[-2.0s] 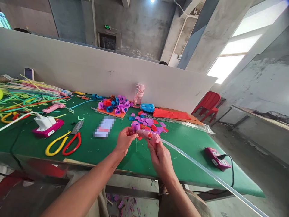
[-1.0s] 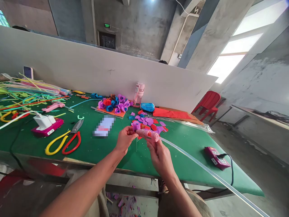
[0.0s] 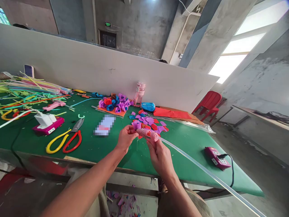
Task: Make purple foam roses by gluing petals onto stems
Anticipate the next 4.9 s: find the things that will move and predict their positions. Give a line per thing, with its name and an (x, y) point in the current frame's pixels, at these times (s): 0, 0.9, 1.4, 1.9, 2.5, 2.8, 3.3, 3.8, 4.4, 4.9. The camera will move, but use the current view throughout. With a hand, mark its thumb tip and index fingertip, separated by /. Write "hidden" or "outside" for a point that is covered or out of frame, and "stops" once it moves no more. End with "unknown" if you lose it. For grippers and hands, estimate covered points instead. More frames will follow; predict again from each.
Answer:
pink hot glue gun: (149, 134) (158, 132) (172, 135) (177, 141) (179, 145) stops
purple foam rose on wire stem: (136, 125) (136, 125) (136, 124) (142, 126) (154, 140) (157, 149) (159, 148) (157, 151) (156, 146) (159, 149)
left hand: (138, 134)/(136, 130) (141, 132)/(137, 129) (139, 132)/(136, 128) (145, 135)/(141, 131) (158, 151)/(153, 143) (162, 162)/(155, 153) (159, 162)/(156, 158) (162, 166)/(158, 162) (158, 161)/(154, 157) (162, 166)/(157, 161)
right hand: (150, 142)/(148, 137) (159, 137)/(155, 141) (169, 139)/(167, 141) (178, 142)/(179, 146) (151, 157)/(148, 155) (155, 170)/(152, 167) (158, 165)/(153, 162) (158, 171)/(153, 169) (164, 162)/(159, 160) (164, 163)/(159, 154)

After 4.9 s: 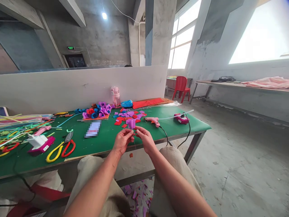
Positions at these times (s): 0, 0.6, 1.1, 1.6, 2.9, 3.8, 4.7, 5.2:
right hand: (136, 130)/(133, 127) (136, 130)/(133, 127) (136, 131)/(133, 127) (143, 123)/(134, 128) (142, 125)/(135, 129) (132, 133)/(135, 129) (135, 131)/(135, 131) (142, 126)/(141, 128)

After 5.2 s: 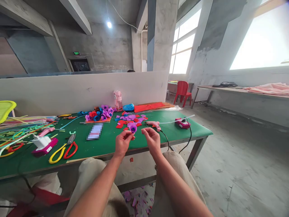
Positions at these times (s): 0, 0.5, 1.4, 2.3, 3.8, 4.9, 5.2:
purple foam rose on wire stem: (133, 128) (131, 126) (134, 127) (135, 127) (135, 129) (137, 131) (132, 128)
left hand: (135, 134)/(133, 134) (135, 134)/(134, 135) (138, 137)/(137, 136) (139, 138)/(138, 138) (136, 136)/(135, 136) (136, 136)/(136, 137) (133, 134)/(132, 134)
right hand: (143, 129)/(142, 132) (142, 131)/(140, 134) (135, 133)/(135, 134) (136, 133)/(134, 134) (134, 135)/(134, 133) (136, 134)/(136, 132) (138, 133)/(139, 128)

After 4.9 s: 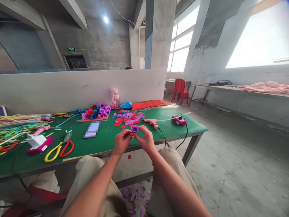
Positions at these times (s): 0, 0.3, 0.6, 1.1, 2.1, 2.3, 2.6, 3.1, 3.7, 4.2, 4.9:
purple foam rose on wire stem: (135, 129) (129, 125) (129, 128) (132, 125) (133, 127) (133, 126) (133, 126) (133, 126) (132, 126) (134, 128) (136, 128)
left hand: (133, 134)/(133, 134) (130, 131)/(130, 131) (127, 130)/(128, 130) (135, 134)/(134, 135) (135, 133)/(133, 135) (135, 134)/(134, 135) (136, 134)/(135, 135) (134, 134)/(133, 135) (135, 134)/(134, 136) stops
right hand: (133, 131)/(133, 130) (135, 130)/(136, 126) (138, 129)/(137, 132) (133, 132)/(132, 133) (133, 132)/(133, 134) (133, 132)/(134, 134) (133, 132)/(134, 133) (132, 132)/(132, 133) (133, 133)/(133, 133) (134, 133)/(135, 135) (134, 133)/(135, 133)

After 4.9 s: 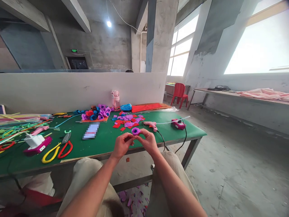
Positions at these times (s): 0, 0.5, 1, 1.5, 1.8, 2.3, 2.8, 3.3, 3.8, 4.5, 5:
purple foam rose on wire stem: (135, 131) (117, 123) (121, 128) (140, 134) (139, 136) (128, 125) (126, 114) (121, 117) (121, 117) (117, 114) (114, 113)
left hand: (136, 137)/(135, 139) (123, 129)/(122, 130) (126, 136)/(125, 137) (124, 149)/(123, 157) (124, 160)/(125, 161) (122, 134)/(126, 135) (129, 117)/(128, 119) (122, 120)/(122, 122) (125, 120)/(123, 122) (122, 118)/(120, 120) (119, 117)/(118, 119)
right hand: (134, 136)/(135, 135) (139, 131)/(139, 133) (126, 146)/(126, 146) (137, 156)/(137, 158) (136, 158)/(136, 160) (129, 146)/(129, 149) (127, 128)/(127, 131) (129, 128)/(128, 131) (131, 127)/(130, 129) (135, 129)/(134, 132) (137, 107)/(136, 110)

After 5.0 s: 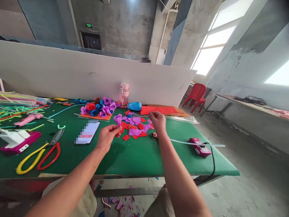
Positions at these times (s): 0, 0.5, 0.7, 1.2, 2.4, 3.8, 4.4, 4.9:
purple foam rose on wire stem: (118, 120) (120, 122) (122, 122) (126, 123) (124, 122) (123, 121) (120, 119) (123, 122)
purple foam petal: hidden hidden hidden hidden hidden (138, 115) (132, 137) (132, 143)

